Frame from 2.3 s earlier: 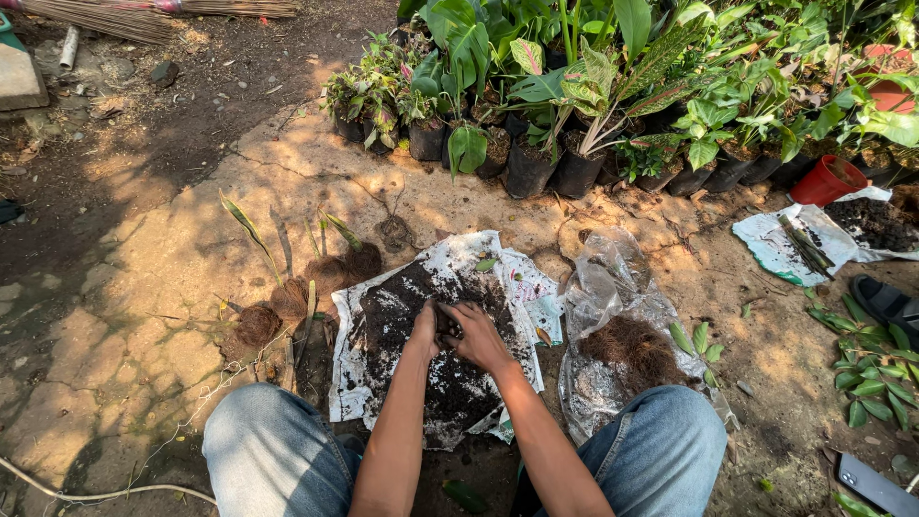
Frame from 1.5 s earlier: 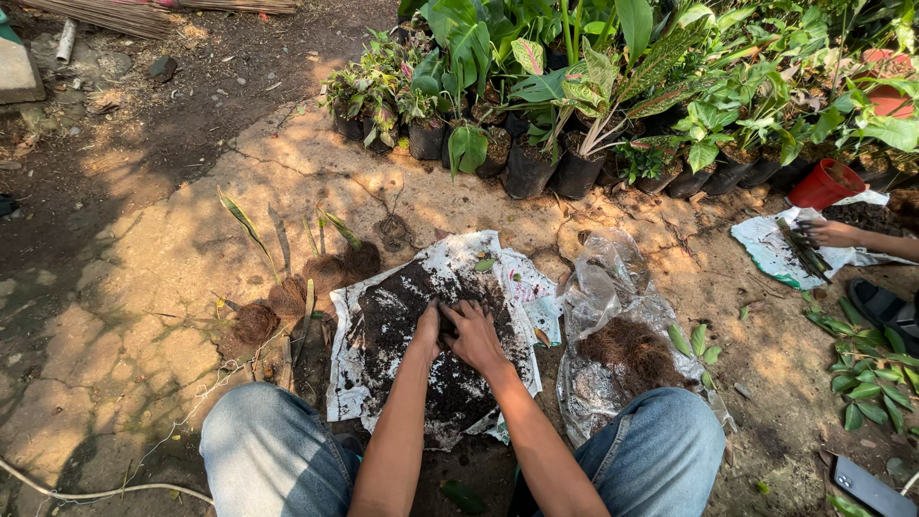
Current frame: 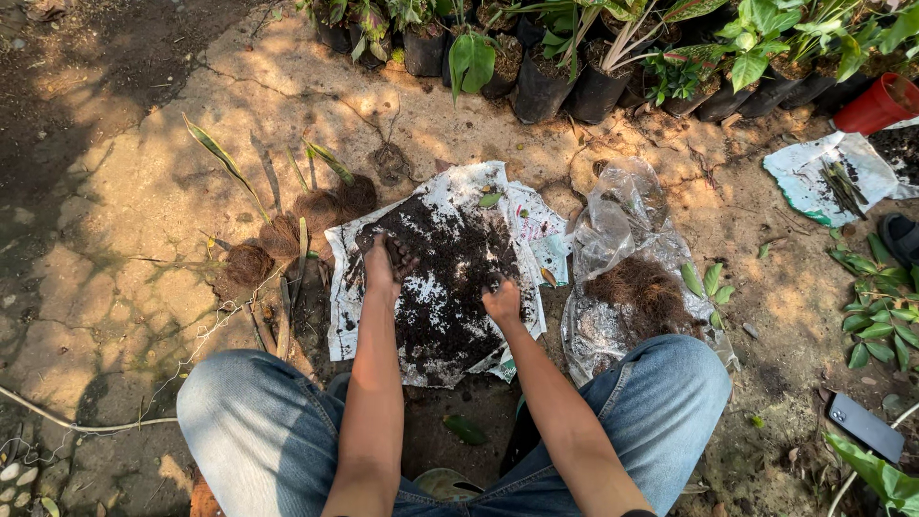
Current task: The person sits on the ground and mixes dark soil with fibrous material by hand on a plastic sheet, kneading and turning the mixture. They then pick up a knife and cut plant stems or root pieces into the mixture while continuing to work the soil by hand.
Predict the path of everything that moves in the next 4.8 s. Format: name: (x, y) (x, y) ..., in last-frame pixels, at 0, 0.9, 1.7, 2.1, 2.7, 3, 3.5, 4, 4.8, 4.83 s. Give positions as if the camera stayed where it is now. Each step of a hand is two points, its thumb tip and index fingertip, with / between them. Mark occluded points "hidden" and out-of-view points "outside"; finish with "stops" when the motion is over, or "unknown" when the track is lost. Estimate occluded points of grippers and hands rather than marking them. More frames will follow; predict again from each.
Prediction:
clump of dark soil: (393, 256) (414, 274) (414, 277) (417, 274) (422, 267) (431, 265) (429, 264) (428, 264) (423, 270) (423, 271)
left hand: (380, 232)/(396, 244) (403, 256)/(425, 258) (401, 260)/(425, 260) (405, 258)/(425, 261) (410, 251)/(432, 246) (420, 246)/(442, 244) (417, 243)/(443, 244) (414, 245)/(438, 244) (411, 254)/(433, 254) (410, 254)/(433, 254)
right hand: (480, 279)/(489, 263) (455, 289)/(479, 264) (452, 363)/(449, 320) (481, 356)/(459, 335) (475, 288)/(474, 274) (490, 253)/(482, 263) (504, 254)/(496, 264) (485, 274)/(477, 273) (477, 325)/(463, 296) (472, 324)/(462, 297)

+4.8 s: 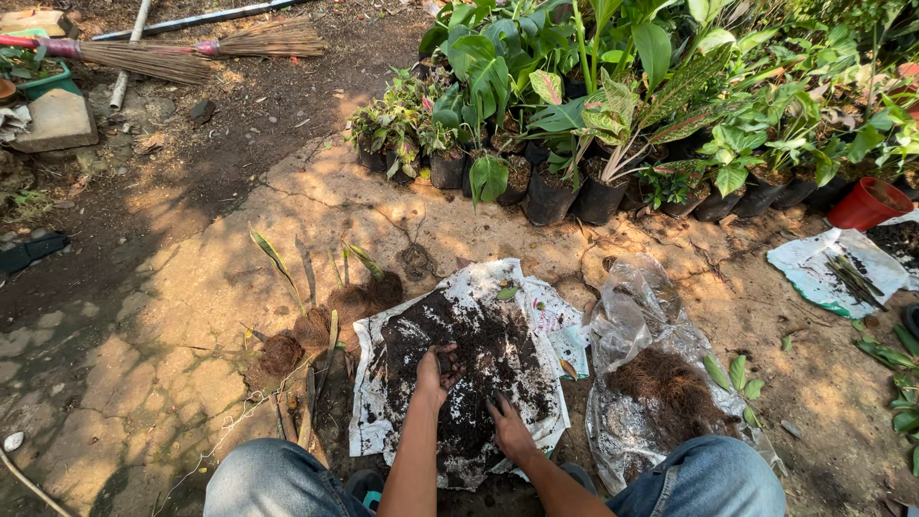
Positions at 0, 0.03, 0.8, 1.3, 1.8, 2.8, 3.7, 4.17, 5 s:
clump of dark soil: (444, 362) (443, 363) (447, 365) (445, 360) (453, 355) (452, 357) (453, 358) (453, 357) (463, 356)
left hand: (432, 346)/(454, 345) (432, 346)/(453, 346) (435, 348)/(456, 348) (432, 343)/(453, 344) (438, 337)/(461, 337) (439, 337)/(463, 338) (441, 338)/(464, 340) (440, 337)/(463, 338) (453, 336)/(474, 338)
right hand: (498, 420)/(483, 389) (492, 420)/(482, 390) (518, 452)/(490, 426) (511, 430)/(508, 407) (518, 351)/(508, 345) (522, 320)/(514, 341) (517, 327)/(512, 328) (522, 316)/(513, 307) (534, 321)/(525, 339)

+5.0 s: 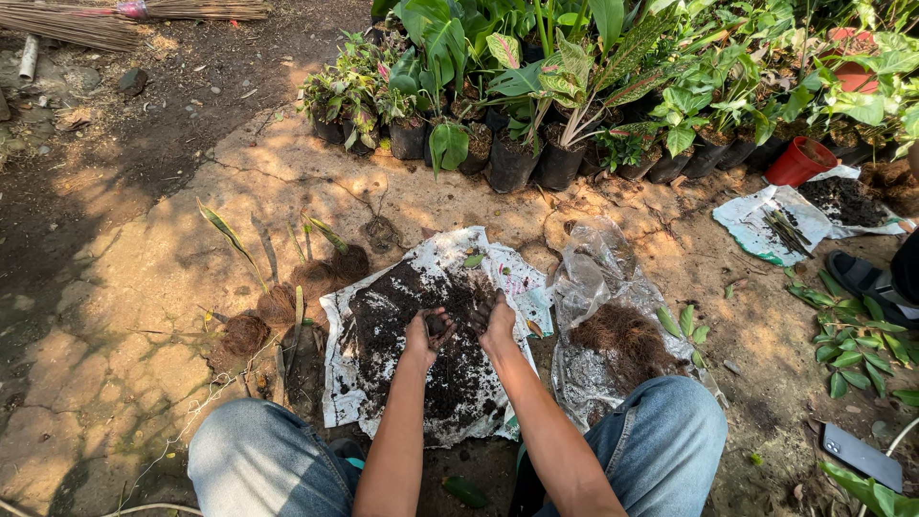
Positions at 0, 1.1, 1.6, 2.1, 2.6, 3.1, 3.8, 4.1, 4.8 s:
clump of dark soil: (434, 325) (446, 315) (451, 315) (448, 319) (440, 311) (445, 316) (428, 326) (429, 326) (456, 309)
left hand: (422, 306)/(443, 306) (435, 304)/(450, 293) (445, 301)/(458, 298) (439, 302)/(456, 299) (425, 302)/(440, 294) (432, 308)/(447, 302) (411, 305)/(428, 304) (412, 305)/(430, 306) (450, 304)/(459, 297)
right hand: (500, 286)/(493, 303) (469, 294)/(466, 282) (461, 295)/(455, 284) (448, 301)/(448, 280) (445, 307)/(439, 289) (444, 316)/(443, 306) (428, 343)/(419, 309) (430, 344)/(419, 312) (460, 296)/(455, 291)

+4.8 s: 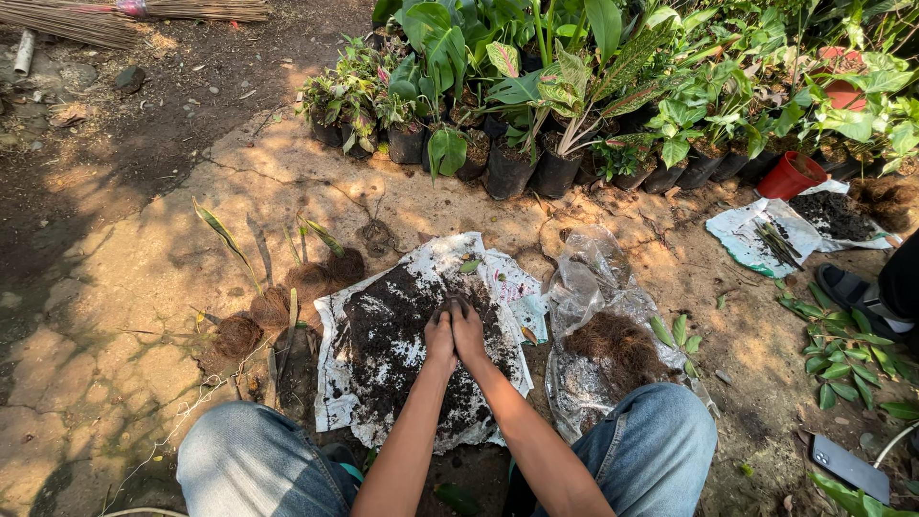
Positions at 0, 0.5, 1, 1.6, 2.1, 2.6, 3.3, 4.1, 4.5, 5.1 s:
clump of dark soil: (451, 314) (451, 312) (436, 309) (446, 314) (429, 322) (433, 316) (429, 324) (435, 341) (419, 332) (424, 338)
left hand: (445, 310)/(454, 303) (445, 310)/(448, 299) (416, 304)/(416, 298) (429, 302)/(436, 300) (419, 306)/(423, 311) (425, 307)/(440, 297) (419, 304)/(425, 326) (430, 313)/(443, 314) (404, 311)/(424, 313) (415, 315)/(430, 327)
right hand: (455, 301)/(450, 296) (454, 308)/(447, 297) (434, 312)/(434, 300) (448, 299)/(438, 297) (432, 311)/(418, 313) (434, 309)/(431, 285) (439, 320)/(436, 295) (434, 342)/(434, 320) (423, 347)/(423, 315) (425, 357)/(424, 328)

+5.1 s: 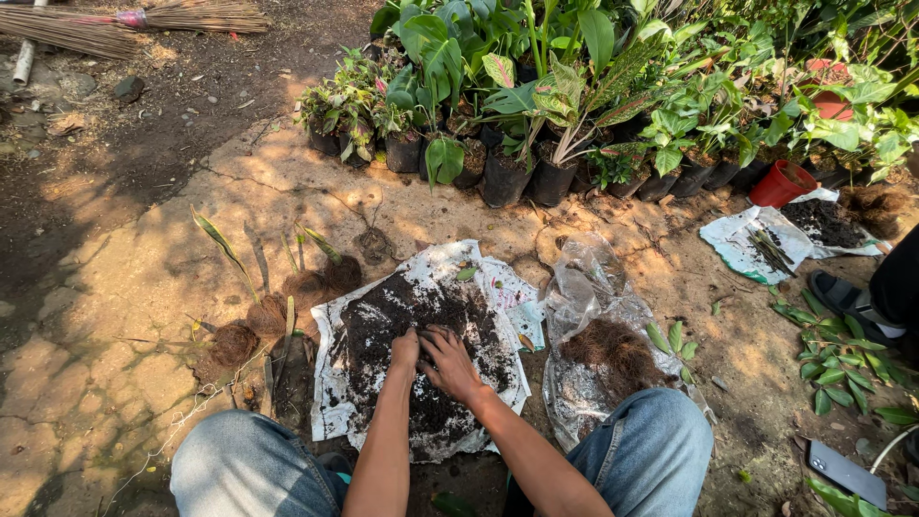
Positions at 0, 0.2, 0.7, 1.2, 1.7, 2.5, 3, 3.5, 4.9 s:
clump of dark soil: (421, 346) (417, 341) (422, 345) (420, 341) (422, 347) (416, 341) (420, 341) (421, 337) (435, 321)
left hand: (412, 322)/(427, 335) (407, 316)/(422, 330) (404, 316)/(424, 336) (402, 314)/(410, 312) (403, 318)/(425, 328) (403, 315)/(416, 315) (402, 316)/(420, 328) (410, 314)/(419, 327) (423, 310)/(413, 304)
right hand: (422, 365)/(421, 335) (421, 358)/(417, 328) (426, 366)/(419, 331) (426, 363)/(416, 327) (428, 366)/(417, 334) (419, 357)/(412, 326) (426, 356)/(420, 328) (422, 357)/(416, 328) (436, 314)/(428, 314)

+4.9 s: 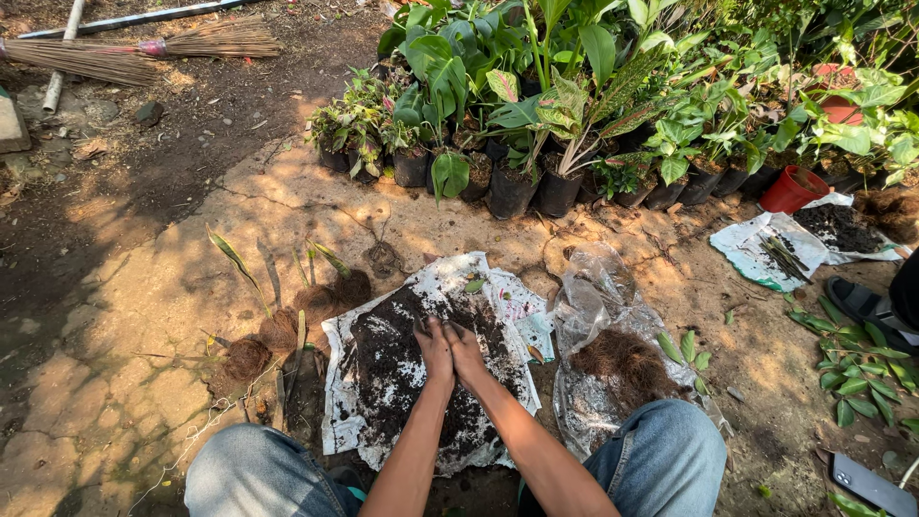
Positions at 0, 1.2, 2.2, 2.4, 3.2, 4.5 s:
left hand: (432, 322)/(422, 317) (411, 326)/(407, 326) (442, 335)/(450, 337) (439, 321)/(449, 317) (436, 316)/(446, 310) (420, 320)/(438, 333)
right hand: (445, 326)/(437, 326) (440, 328)/(425, 339) (460, 327)/(449, 334) (451, 323)/(441, 317) (448, 328)/(456, 304) (435, 360)/(430, 326)

